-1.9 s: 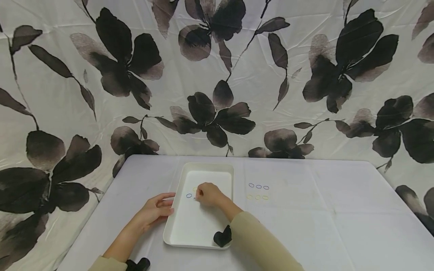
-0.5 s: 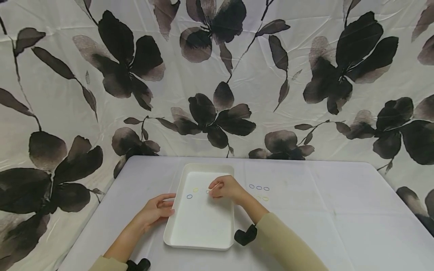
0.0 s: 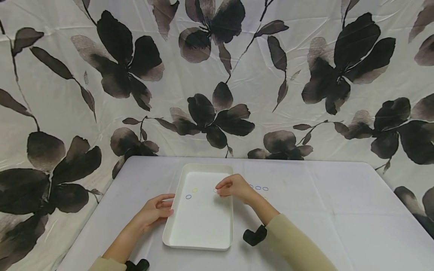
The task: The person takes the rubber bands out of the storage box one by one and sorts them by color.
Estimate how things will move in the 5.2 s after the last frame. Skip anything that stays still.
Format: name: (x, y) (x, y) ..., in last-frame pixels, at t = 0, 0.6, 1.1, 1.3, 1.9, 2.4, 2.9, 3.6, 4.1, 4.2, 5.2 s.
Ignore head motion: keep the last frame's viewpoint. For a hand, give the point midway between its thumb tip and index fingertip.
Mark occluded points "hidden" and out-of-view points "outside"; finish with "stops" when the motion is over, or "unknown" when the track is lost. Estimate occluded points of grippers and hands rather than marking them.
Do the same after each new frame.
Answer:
blue rubber band: (216, 190) (230, 188) (242, 187) (247, 187) (261, 187) (269, 187) (272, 189) stops
right hand: (211, 190) (225, 187) (236, 184) (242, 183) (256, 182) (264, 184) (265, 187) (263, 181) (248, 175) (245, 175) (215, 179)

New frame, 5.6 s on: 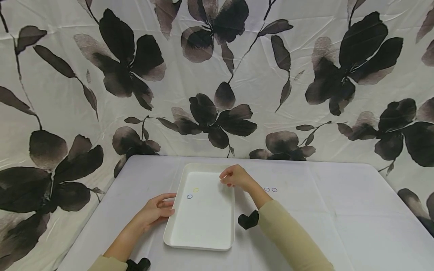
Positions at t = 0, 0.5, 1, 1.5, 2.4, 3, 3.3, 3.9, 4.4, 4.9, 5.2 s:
yellow rubber band: (196, 190) (196, 190) (196, 190) (196, 190) (197, 194) (201, 195) (205, 195) (215, 191) (227, 190) (240, 191) (248, 193)
right hand: (214, 179) (205, 182) (196, 186) (192, 188) (194, 193) (197, 191) (201, 190) (209, 184) (221, 183) (234, 186) (242, 186)

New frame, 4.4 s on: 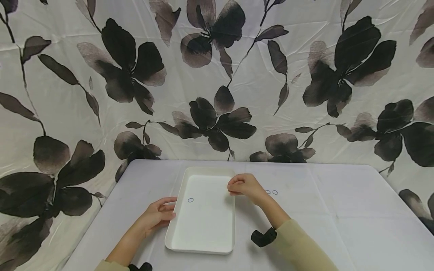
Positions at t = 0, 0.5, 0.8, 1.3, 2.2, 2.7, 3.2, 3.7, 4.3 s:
yellow rubber band: (228, 192) (240, 193) (249, 195) (262, 196) (273, 201) (274, 203) stops
right hand: (221, 186) (234, 188) (243, 189) (256, 191) (266, 197) (266, 200) (268, 197) (261, 187) (240, 177)

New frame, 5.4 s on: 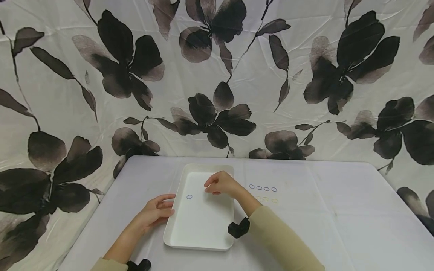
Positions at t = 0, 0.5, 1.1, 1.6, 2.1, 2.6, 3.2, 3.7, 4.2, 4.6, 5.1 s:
blue rubber band: (189, 196) (189, 196) (189, 198) (190, 202) (197, 199) (202, 196) (205, 194) (210, 193) (221, 191) (232, 190) (245, 189)
right hand: (199, 188) (186, 193) (185, 197) (187, 201) (195, 197) (198, 196) (201, 193) (206, 192) (216, 190) (227, 189) (240, 188)

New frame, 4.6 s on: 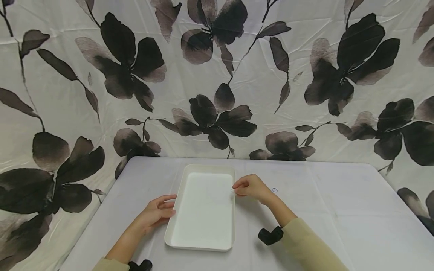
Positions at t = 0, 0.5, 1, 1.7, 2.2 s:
blue rubber band: (233, 190) (246, 190) (258, 190) (273, 190) (279, 189)
right hand: (228, 189) (241, 189) (252, 190) (266, 190) (273, 189)

